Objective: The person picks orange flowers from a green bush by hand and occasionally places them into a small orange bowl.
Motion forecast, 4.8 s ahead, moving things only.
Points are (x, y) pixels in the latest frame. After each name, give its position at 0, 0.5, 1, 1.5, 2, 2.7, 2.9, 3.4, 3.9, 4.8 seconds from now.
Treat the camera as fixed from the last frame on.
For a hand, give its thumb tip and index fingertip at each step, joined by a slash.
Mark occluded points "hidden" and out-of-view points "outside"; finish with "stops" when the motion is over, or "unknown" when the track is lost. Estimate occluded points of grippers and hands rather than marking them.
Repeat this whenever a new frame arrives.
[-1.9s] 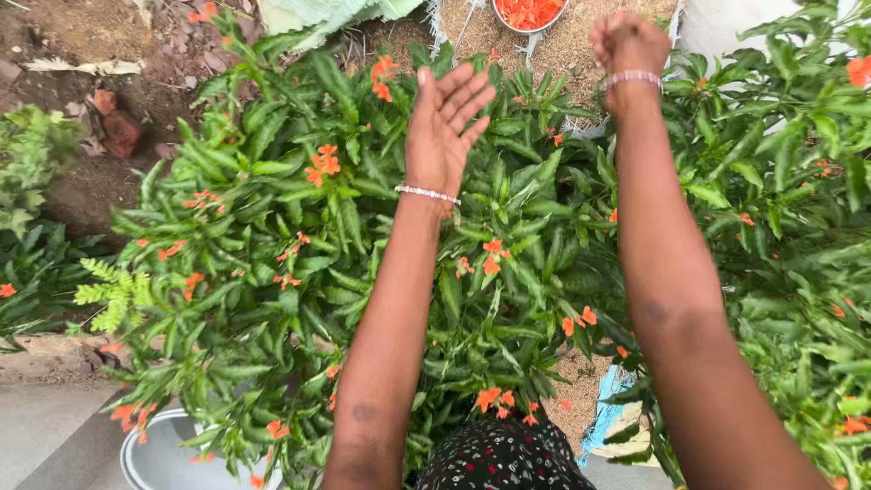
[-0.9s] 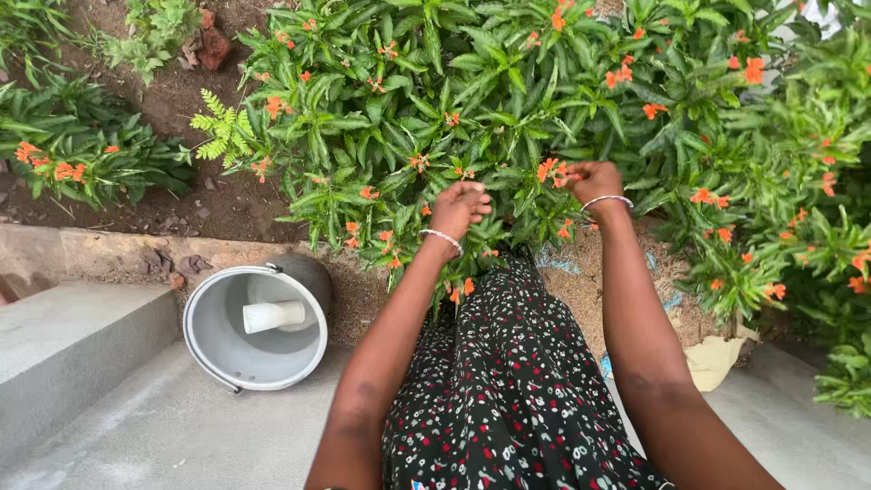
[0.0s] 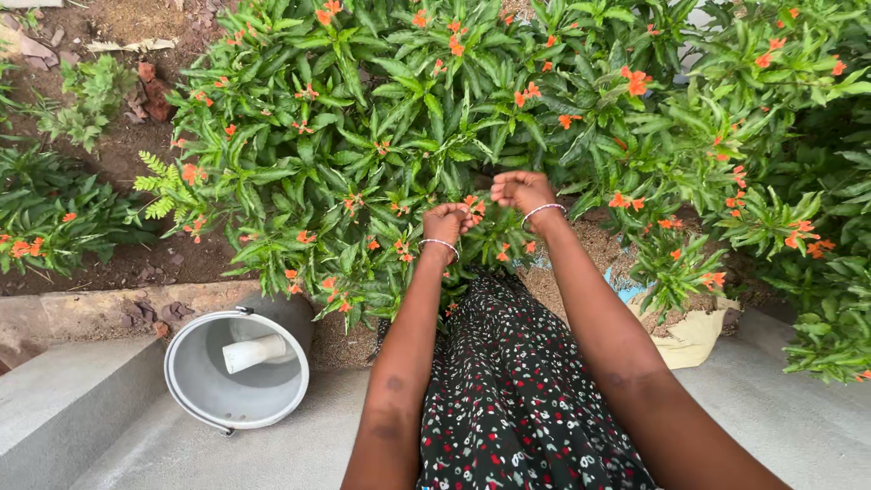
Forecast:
bunch of orange flowers: (568, 120) (568, 120) (574, 94) (543, 123) (517, 156) hidden hidden hidden hidden (440, 319)
left hand: (466, 210)/(469, 209) (463, 200)/(466, 198) (377, 242)/(377, 236) (351, 293)/(351, 285) (356, 311)/(357, 305) (380, 324)/(385, 318) (394, 328)/(397, 325) (420, 306)/(412, 303) (417, 305)/(417, 298) (413, 306)/(413, 304)
right hand: (504, 186)/(497, 178) (565, 107)/(585, 113) (563, 95)/(574, 90) (544, 115)/(543, 115) (529, 132)/(531, 131) (449, 279)/(445, 281) (442, 311)/(441, 315) (450, 329)/(453, 327) (446, 315)/(447, 319) (473, 300)/(477, 298)

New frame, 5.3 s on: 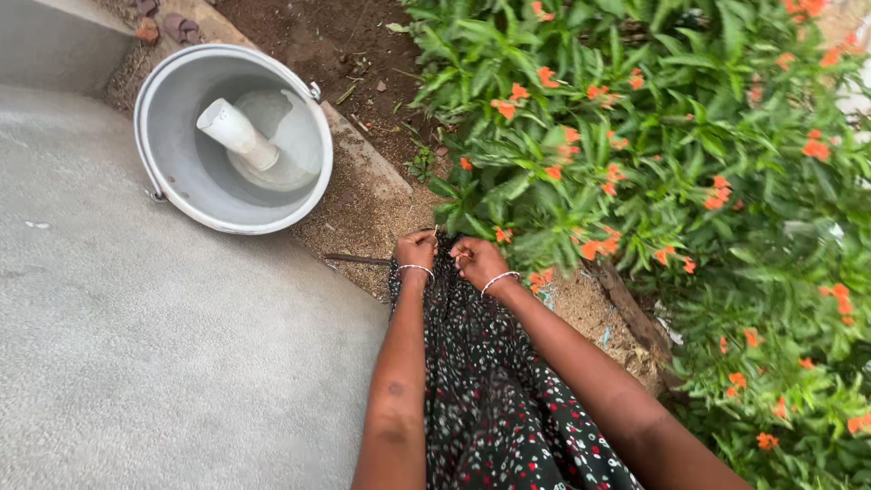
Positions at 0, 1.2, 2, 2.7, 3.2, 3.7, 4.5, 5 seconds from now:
bunch of orange flowers: (459, 259) (471, 166) (473, 215) (568, 273) hidden hidden hidden (462, 108)
bunch of orange flowers: (435, 235) (459, 160) (465, 203) (471, 205) (448, 130) (431, 74) (444, 94) (438, 100)
left hand: (434, 236)/(436, 231) (457, 161)/(460, 162) (459, 201)/(460, 197) (465, 206)/(471, 196) (400, 164)/(403, 159) (427, 76)/(430, 70) (455, 92)/(458, 90) (446, 103)/(450, 100)
right hand: (462, 260)/(454, 258) (472, 167)/(467, 168) (474, 222)/(467, 218) (578, 273)/(572, 266) (394, 119)/(386, 115) unknown

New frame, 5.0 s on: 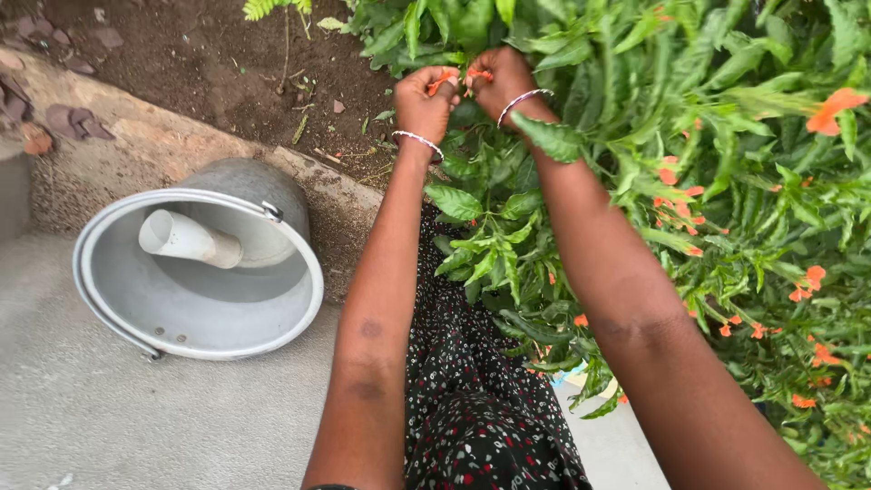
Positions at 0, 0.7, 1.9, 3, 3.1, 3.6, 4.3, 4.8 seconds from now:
bunch of orange flowers: (476, 75) (542, 232) outside outside outside hidden hidden hidden
bunch of orange flowers: (441, 80) (542, 142) (828, 165) outside outside hidden hidden hidden
left hand: (453, 81)/(457, 73) (542, 143)/(548, 138) (827, 168)/(828, 163) outside outside outside outside outside
right hand: (468, 80)/(468, 82) (546, 234)/(537, 232) outside outside outside outside (791, 325)/(781, 307) (755, 407)/(750, 397)

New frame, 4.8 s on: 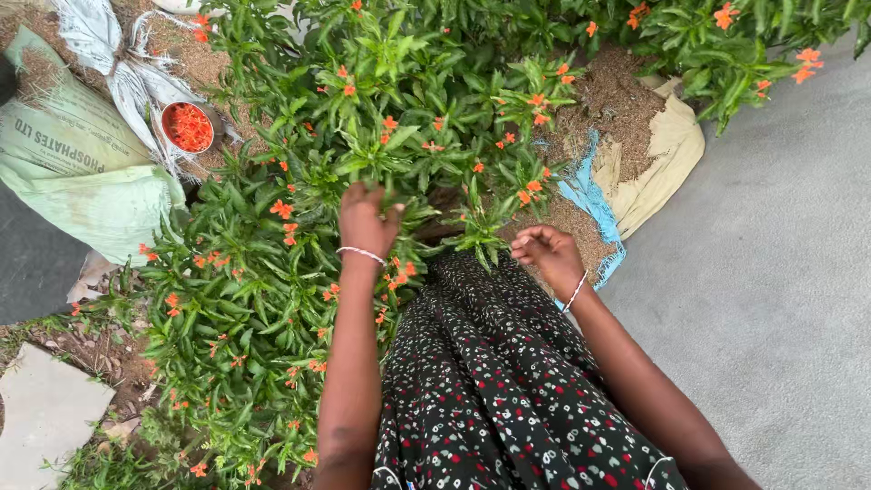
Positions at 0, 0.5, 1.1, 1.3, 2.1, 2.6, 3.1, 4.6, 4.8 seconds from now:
bunch of orange flowers: hidden (515, 175) (503, 202) (505, 204) (482, 194) (494, 206) (516, 183) (500, 163) (501, 157)
bunch of orange flowers: hidden hidden hidden hidden (474, 196) (446, 186) (453, 178) (489, 171) (485, 171)
left hand: (399, 211)/(394, 196) (491, 191)/(487, 167) (490, 200)/(488, 197) (488, 199)/(484, 196) (472, 198)/(472, 195) (457, 190)/(458, 189) (455, 180)/(462, 178) (490, 170)/(492, 167) (489, 172)/(492, 168)
right hand: (523, 240)/(517, 239) (525, 177)/(523, 174) (508, 202)/(506, 202) (503, 207)/(504, 203) (483, 203)/(479, 189) (496, 209)/(490, 200) (510, 193)/(516, 181) (497, 164)/(498, 161) (499, 164)/(499, 165)

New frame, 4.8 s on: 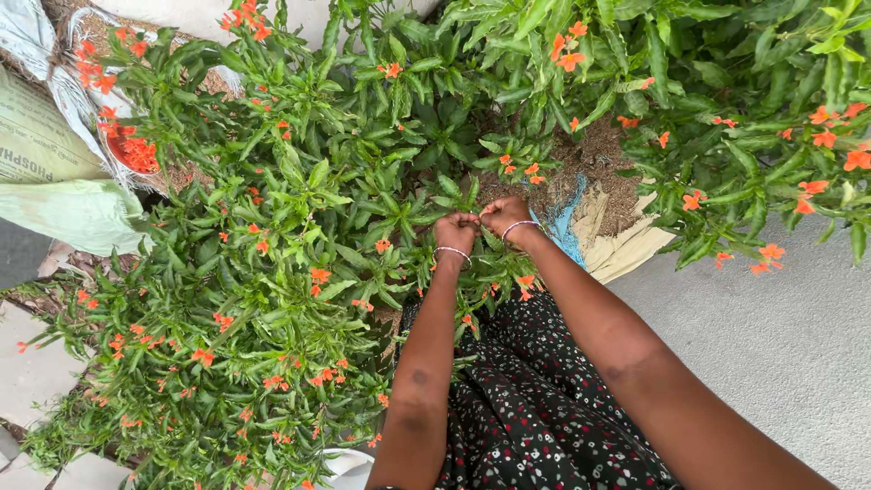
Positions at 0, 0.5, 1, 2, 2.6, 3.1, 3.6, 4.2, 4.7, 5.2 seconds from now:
bunch of orange flowers: (486, 211) (524, 197) (534, 165) (600, 177) (757, 246) (725, 157) (720, 183) (691, 209) (683, 168) (684, 170)
bunch of orange flowers: (470, 220) (466, 209) (479, 191) (476, 184) (566, 228) (647, 218) (643, 172) (658, 168) (643, 151) (656, 158)
left hand: (473, 222)/(477, 218) (474, 208)/(475, 205) (481, 188)/(486, 183) (475, 190)/(481, 184) (563, 235)/(574, 230) (644, 223)/(658, 219) (636, 184)/(647, 180) (662, 166)/(667, 161) (646, 152)/(652, 150) (658, 153)/(666, 152)
right hand: (483, 219)/(483, 219) (523, 198)/(521, 193) (543, 164)/(536, 161) (608, 189)/(606, 182) (767, 254)/(760, 247) (712, 164)/(722, 155) (722, 187)/(720, 183) (695, 214)/(688, 208) (696, 156)/(690, 154) (700, 159)/(693, 153)

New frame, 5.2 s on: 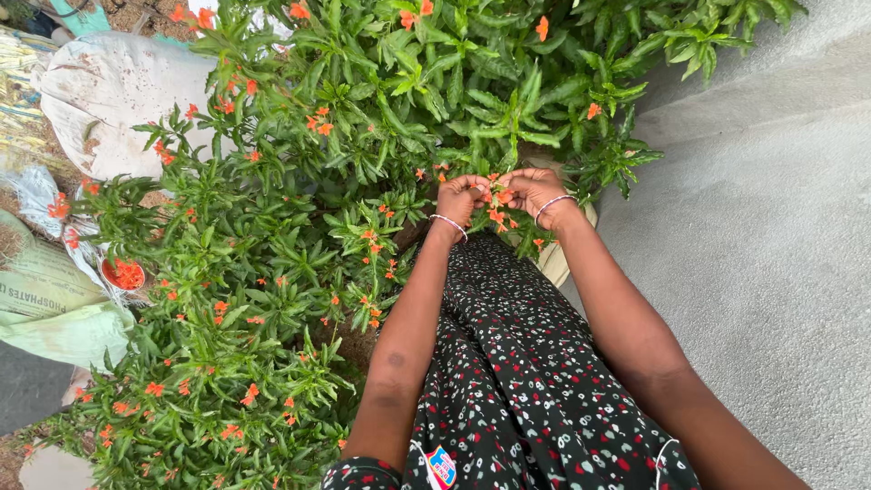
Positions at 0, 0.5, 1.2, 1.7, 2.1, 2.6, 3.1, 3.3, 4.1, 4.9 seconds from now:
bunch of orange flowers: (505, 193) (526, 190) (580, 233) (551, 226) (538, 219) (525, 228) (511, 246) (526, 214) hidden hidden
bunch of orange flowers: (483, 192) (460, 220) (456, 206) (471, 212) (512, 231) (506, 226) (472, 215) (457, 208) (505, 147) (473, 138)
left hand: (482, 188)/(488, 185) (481, 218)/(468, 215) (465, 207)/(463, 199) (482, 209)/(482, 207) (522, 236)/(519, 227) (513, 226)/(512, 224) (469, 211)/(476, 209) (456, 206)/(464, 202) (507, 145)/(512, 140) (475, 137)/(481, 129)
right hand: (510, 182)/(505, 179) (539, 186)/(535, 180) (578, 234)/(575, 228) (544, 235)/(547, 227) (542, 219)/(541, 213) (534, 225)/(532, 222) (515, 247)/(510, 240) (526, 222)/(537, 211) (588, 36)/(587, 31) (559, 50)/(558, 52)

